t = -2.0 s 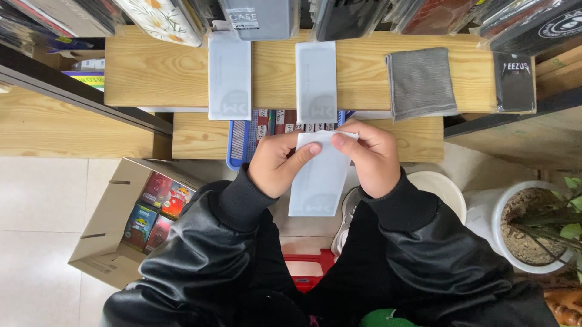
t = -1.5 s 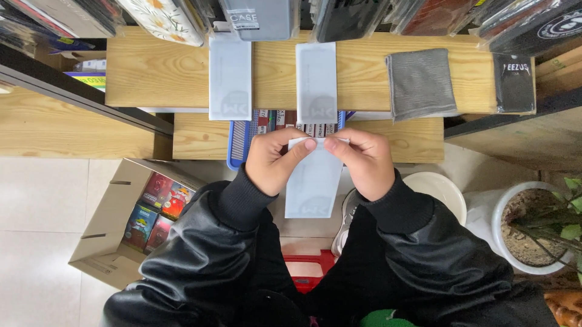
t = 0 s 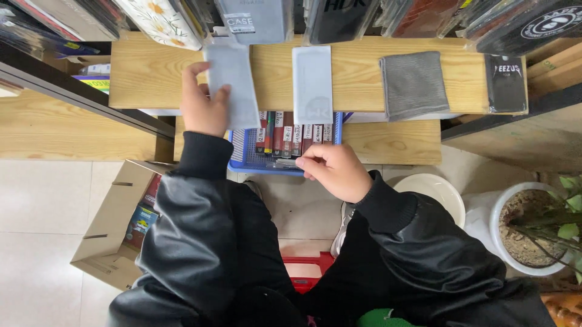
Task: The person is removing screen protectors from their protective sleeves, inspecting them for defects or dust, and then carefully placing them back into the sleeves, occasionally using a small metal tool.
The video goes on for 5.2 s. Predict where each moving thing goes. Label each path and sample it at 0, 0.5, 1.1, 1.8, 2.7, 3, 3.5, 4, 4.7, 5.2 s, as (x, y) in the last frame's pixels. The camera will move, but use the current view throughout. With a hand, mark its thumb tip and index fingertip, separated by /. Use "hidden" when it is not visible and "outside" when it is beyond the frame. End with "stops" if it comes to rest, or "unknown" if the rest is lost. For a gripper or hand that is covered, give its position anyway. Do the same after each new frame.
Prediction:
white screen protector sleeve: (313, 85) (313, 85) (313, 85) (314, 77) (309, 110) (301, 118) (307, 140) (308, 130) (305, 134) (312, 134)
black glass screen protector: hidden hidden hidden hidden hidden hidden hidden hidden (312, 85) (322, 77)
left hand: (219, 88)/(205, 66) (233, 98)/(219, 77) (265, 93)/(251, 68) (316, 112)/(305, 90) (300, 88)/(322, 84) (280, 95)/(338, 106) (277, 107)/(339, 122) (290, 116)/(345, 134) (274, 124)/(338, 116) (293, 122)/(342, 136)
right hand: (300, 161)/(300, 168) (297, 168)/(293, 168) (312, 132)/(311, 132) (319, 109)/(333, 77) (317, 129)/(315, 123) (313, 167)/(310, 173) (302, 184)/(309, 198) (296, 180)/(309, 192) (295, 182)/(299, 184) (302, 167)/(314, 169)

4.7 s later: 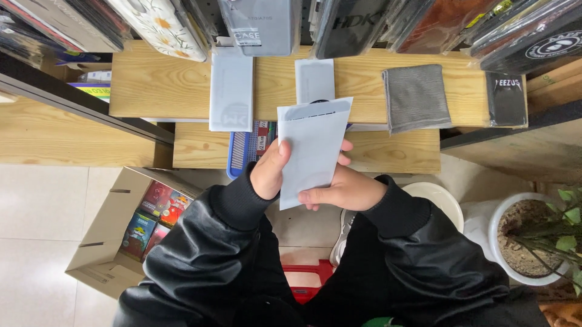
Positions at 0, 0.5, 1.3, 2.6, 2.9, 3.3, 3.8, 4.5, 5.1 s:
white screen protector sleeve: (310, 153) (318, 154) (336, 217) (331, 228) (332, 226) (335, 223) (335, 226) (334, 217) (334, 221)
black glass screen protector: (317, 103) (327, 95) (356, 151) (348, 160) (347, 160) (352, 157) (361, 160) (360, 154) (361, 146)
left hand: (281, 145)/(343, 135) (299, 143)/(347, 154) (338, 210)/(372, 195) (334, 197)/(365, 194) (332, 196)/(367, 195) (334, 200)/(369, 199) (334, 201)/(371, 204) (337, 197)/(367, 196) (337, 199)/(369, 194)
right hand: (298, 198)/(301, 199) (305, 184)/(318, 186) (382, 162)/(333, 122) (360, 173)/(323, 148) (368, 164)/(330, 145) (379, 157)/(338, 138) (383, 153)/(344, 132) (367, 145)/(365, 152) (380, 136)/(341, 114)

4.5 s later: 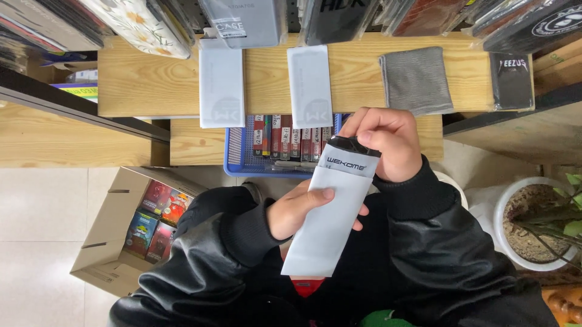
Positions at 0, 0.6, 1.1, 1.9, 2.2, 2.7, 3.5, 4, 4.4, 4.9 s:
white screen protector sleeve: (328, 214) (329, 219) (327, 222) (329, 231) (330, 230) (329, 230) (319, 229) (300, 230) (293, 193) (280, 185)
black glass screen protector: (355, 147) (354, 139) (350, 147) (361, 145) (363, 145) (403, 126) (350, 159) (322, 193) (300, 180) (283, 169)
left hand: (331, 193)/(364, 190) (331, 195)/(365, 188) (328, 195)/(365, 189) (336, 199)/(369, 194) (340, 199)/(371, 198) (341, 202)/(371, 200) (313, 168)/(365, 169) (297, 157)/(350, 173) (266, 134)/(324, 135) (246, 124)/(305, 118)
right hand: (361, 137)/(360, 145) (373, 128)/(333, 106) (366, 134)/(323, 121) (401, 105)/(346, 102) (405, 104)/(347, 101) (475, 69)/(420, 57) (400, 97)/(353, 94) (365, 123)/(324, 111) (341, 148)/(322, 110) (304, 197)/(278, 152)

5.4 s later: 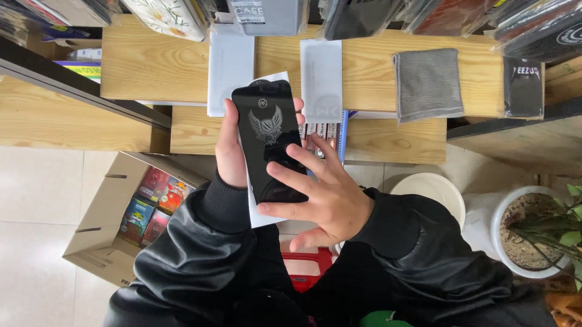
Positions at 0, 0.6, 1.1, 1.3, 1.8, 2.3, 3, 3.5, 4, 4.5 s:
white screen protector sleeve: (268, 159) (295, 185) (298, 188) (292, 177) (281, 165) (299, 187) (281, 164) (289, 179) (298, 189) (298, 183)
black glass screen protector: (272, 143) (302, 171) (309, 182) (297, 163) (284, 154) (311, 180) (283, 150) (300, 170) (313, 186) (310, 174)
left hand: (226, 99)/(298, 104) (272, 123)/(320, 115) (289, 132)/(340, 140) (264, 115)/(326, 123) (246, 110)/(302, 109) (289, 135)/(335, 147) (242, 107)/(308, 117) (268, 123)/(320, 116) (303, 143)/(339, 127) (287, 137)/(334, 127)
right hand: (293, 249)/(259, 210) (315, 197)/(285, 155) (345, 170)/(325, 114) (326, 200)/(306, 141) (295, 236)/(261, 194) (334, 182)/(306, 134) (289, 251)/(257, 211) (304, 215)/(274, 169) (324, 187)/(307, 132) (331, 159)/(326, 106)

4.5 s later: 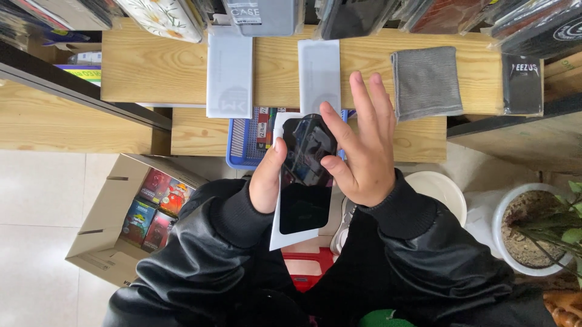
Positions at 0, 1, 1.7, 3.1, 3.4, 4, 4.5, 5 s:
white screen protector sleeve: (296, 183) (279, 156) (252, 142) (255, 147) (255, 148) (255, 155) (288, 168) (295, 161)
black glass screen protector: (307, 174) (280, 149) (244, 128) (247, 134) (254, 136) (270, 138) (306, 168) (312, 168)
left hand: (284, 137)/(331, 127) (236, 111)/(298, 103) (193, 101)/(252, 83) (190, 106)/(227, 81) (197, 105)/(231, 81) (230, 107)/(246, 82) (302, 147)/(309, 106) (329, 176)/(322, 113)
right hand: (328, 159)/(322, 106) (322, 182)/(307, 125) (330, 220)/(298, 172) (332, 213)/(304, 160) (325, 223)/(296, 175) (315, 239)/(280, 195) (326, 200)/(300, 156) (344, 172)/(324, 124)

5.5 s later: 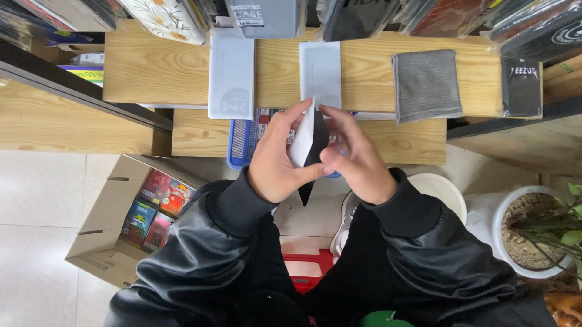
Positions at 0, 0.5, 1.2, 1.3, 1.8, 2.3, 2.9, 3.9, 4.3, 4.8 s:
white screen protector sleeve: (301, 145) (278, 145) (283, 148) (283, 148) (284, 149) (284, 148) (284, 148) (297, 156) (304, 171) (303, 182)
black glass screen protector: (315, 153) (354, 145) (354, 152) (353, 152) (353, 149) (351, 149) (353, 150) (354, 144) (362, 141) (404, 128)
left hand: (334, 168)/(307, 101) (287, 130)/(290, 105) (293, 131)/(298, 109) (293, 131)/(298, 108) (296, 130)/(302, 108) (293, 130)/(301, 109) (293, 128)/(301, 107) (291, 123)/(309, 119) (305, 133)/(310, 121) (306, 138)/(309, 135)
right hand: (322, 153)/(324, 106) (393, 112)/(323, 120) (407, 123)/(326, 131) (404, 121)/(326, 130) (398, 109)/(323, 123) (396, 107)/(331, 97) (398, 109)/(329, 105) (378, 137)/(329, 113) (386, 135)/(363, 84) (468, 108)/(435, 63)

